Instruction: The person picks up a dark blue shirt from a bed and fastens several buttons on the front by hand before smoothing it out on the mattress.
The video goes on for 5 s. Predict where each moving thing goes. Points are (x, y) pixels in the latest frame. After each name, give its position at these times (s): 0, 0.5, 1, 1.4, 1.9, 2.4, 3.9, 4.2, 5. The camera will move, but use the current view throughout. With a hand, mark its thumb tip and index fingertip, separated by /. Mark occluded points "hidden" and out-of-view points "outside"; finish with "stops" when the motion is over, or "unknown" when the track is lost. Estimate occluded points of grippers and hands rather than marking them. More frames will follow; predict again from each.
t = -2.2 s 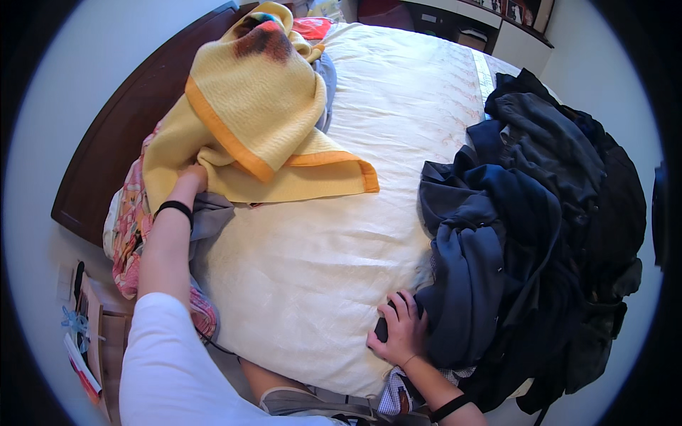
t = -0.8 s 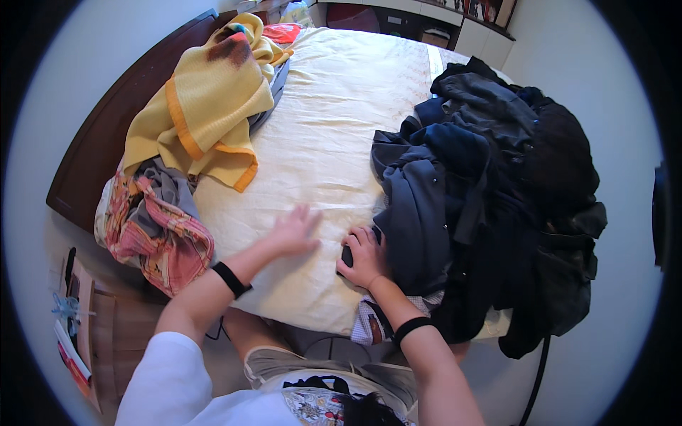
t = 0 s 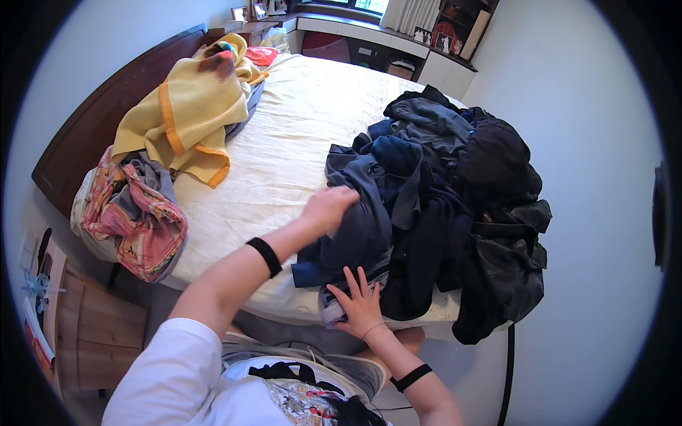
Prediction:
dark blue button-up shirt: (362, 208) (306, 189) (299, 193) (283, 211) (287, 210) (289, 210) (296, 209) (306, 213) (291, 219)
lavender-blue garment with checked trim: (337, 307) (374, 249) (358, 254) (433, 194) (405, 203) (420, 200) (399, 170) stops
left hand: (339, 204)/(350, 195) (200, 184)/(202, 169) (270, 232)/(274, 194) (227, 269)/(241, 250) (256, 257)/(263, 235) (257, 264)/(265, 238) (306, 244)/(299, 212) (295, 260)/(315, 218) (267, 268)/(273, 228)
right hand: (337, 327)/(331, 289) (396, 261)/(402, 241) (366, 265)/(382, 225) (492, 207)/(495, 182) (436, 232)/(442, 202) (466, 202)/(476, 185) (373, 215)/(367, 204) (351, 266)/(351, 230) (312, 288)/(307, 252)

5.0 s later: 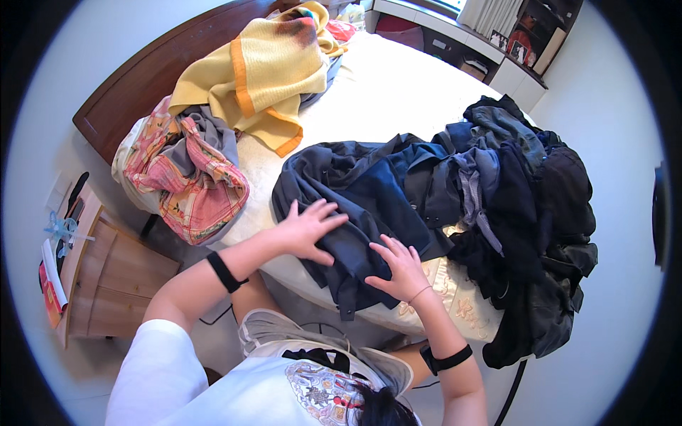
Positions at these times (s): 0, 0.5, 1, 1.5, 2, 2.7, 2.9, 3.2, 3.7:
dark blue button-up shirt: (362, 208) (351, 211) (355, 214) (357, 205) (362, 205) (350, 196) (350, 196) (355, 216) (345, 221)
left hand: (327, 253)/(340, 212) (314, 242)/(324, 237) (328, 246)/(326, 233) (339, 273)/(358, 246) (337, 247)/(347, 238) (344, 269)/(358, 238) (362, 257)/(373, 237) (344, 300)/(356, 301) (377, 312)/(405, 279)
right hand: (369, 283)/(373, 245) (353, 297)/(349, 274) (387, 250)/(383, 242) (416, 219)/(424, 198) (433, 261)/(429, 257) (427, 270)/(425, 259) (441, 270)/(442, 257) (524, 281)/(520, 266) (548, 267)/(544, 248)

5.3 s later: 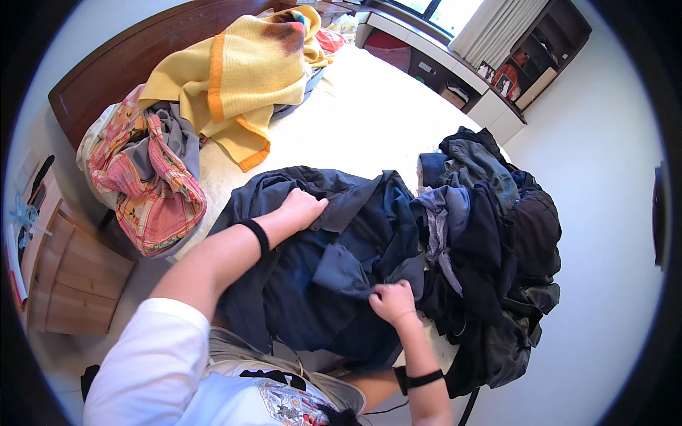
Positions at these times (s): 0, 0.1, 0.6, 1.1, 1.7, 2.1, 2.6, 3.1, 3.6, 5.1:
dark blue button-up shirt: (320, 261) (326, 264) (317, 283) (335, 258) (331, 255) (330, 257) (333, 258) (323, 260) (326, 256) (331, 258)
left hand: (312, 215)/(323, 202) (299, 231)/(304, 227) (266, 274)/(300, 244) (287, 102)/(291, 83) (280, 262)/(299, 229) (307, 196)/(329, 169) (286, 262)/(278, 221) (215, 246)/(232, 235) (292, 265)/(300, 228) (345, 204)/(338, 194)
right hand: (370, 289)/(371, 285) (384, 326)/(382, 322) (391, 264)/(402, 244) (485, 264)/(500, 238) (395, 310)/(414, 290) (401, 292)/(402, 290) (390, 297)/(404, 283) (330, 320)/(325, 290) (406, 289)/(406, 267) (358, 278)/(357, 260)

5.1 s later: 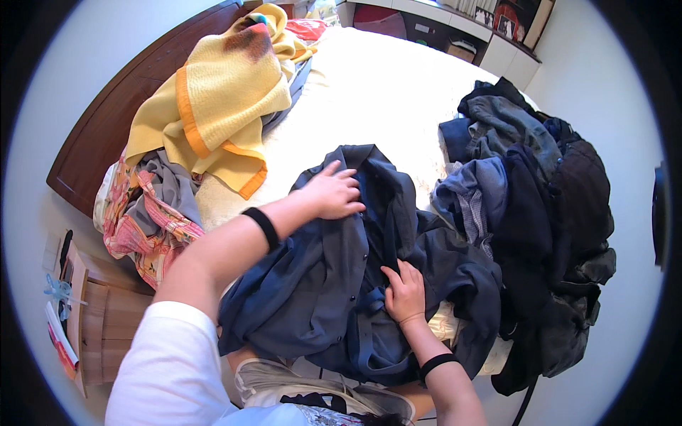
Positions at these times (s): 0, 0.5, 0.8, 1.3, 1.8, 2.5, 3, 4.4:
dark blue button-up shirt: (357, 272) (355, 272) (352, 270) (350, 267) (351, 269) (355, 271) (348, 265) (333, 282)
left hand: (359, 208)/(352, 197) (319, 206)/(299, 189) (306, 195)/(298, 191) (275, 160)/(282, 160) (305, 112)/(311, 114) (317, 286)/(303, 233) (317, 286)/(308, 234) (271, 253)/(254, 215)
right hand: (392, 287)/(386, 268) (391, 287)/(386, 270) (389, 286)/(385, 268) (392, 283)/(389, 264) (393, 282)/(392, 261) (412, 238)/(437, 228) (432, 157)/(450, 132) (413, 293)/(414, 275)

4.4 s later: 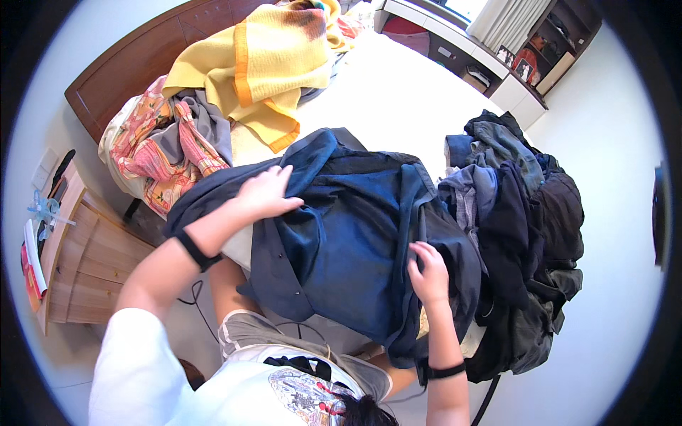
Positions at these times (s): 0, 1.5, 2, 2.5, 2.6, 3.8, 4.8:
dark blue button-up shirt: (346, 240) (360, 256) (361, 262) (363, 261) (363, 260) (361, 264) (356, 268)
left hand: (295, 202)/(286, 166) (372, 223)/(376, 218) (371, 239)/(371, 234) (373, 238)/(372, 233) (383, 232)/(382, 227) (372, 246)/(372, 244) (372, 248)/(372, 244)
right hand: (413, 265)/(416, 249) (403, 230)/(406, 211) (382, 247)/(392, 241) (402, 241)/(404, 243) (403, 236)/(408, 238) (378, 251)/(380, 246) (375, 250)/(376, 251)

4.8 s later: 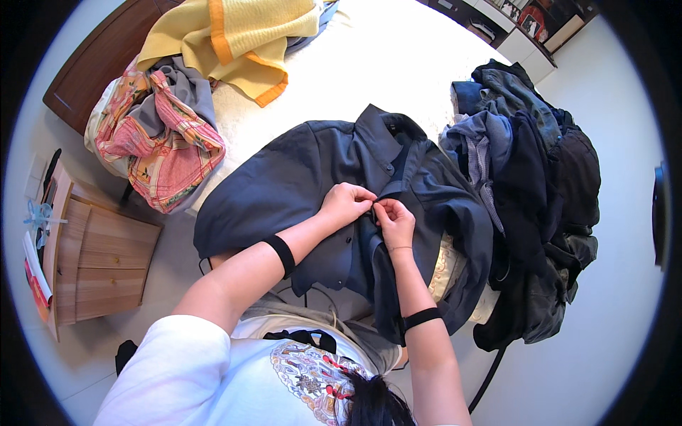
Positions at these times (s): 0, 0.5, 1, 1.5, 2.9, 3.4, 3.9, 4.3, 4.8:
dark blue button-up shirt: (356, 226) (354, 227) (355, 228) (363, 219) (367, 218) (367, 226) (368, 230) stops
left hand: (372, 203)/(371, 199) (369, 200)/(362, 195) (371, 200)/(361, 194) (381, 167)/(385, 162) (402, 161)/(402, 157) (408, 175)/(408, 170) (400, 185)/(401, 180) stops
right hand: (375, 205)/(376, 206) (372, 207)/(377, 205) (376, 201)/(375, 203) (412, 172)/(408, 175) (417, 175)/(417, 166) (413, 182)/(417, 176) (408, 190)/(409, 181) (404, 195)/(409, 191) (404, 195)/(405, 188)

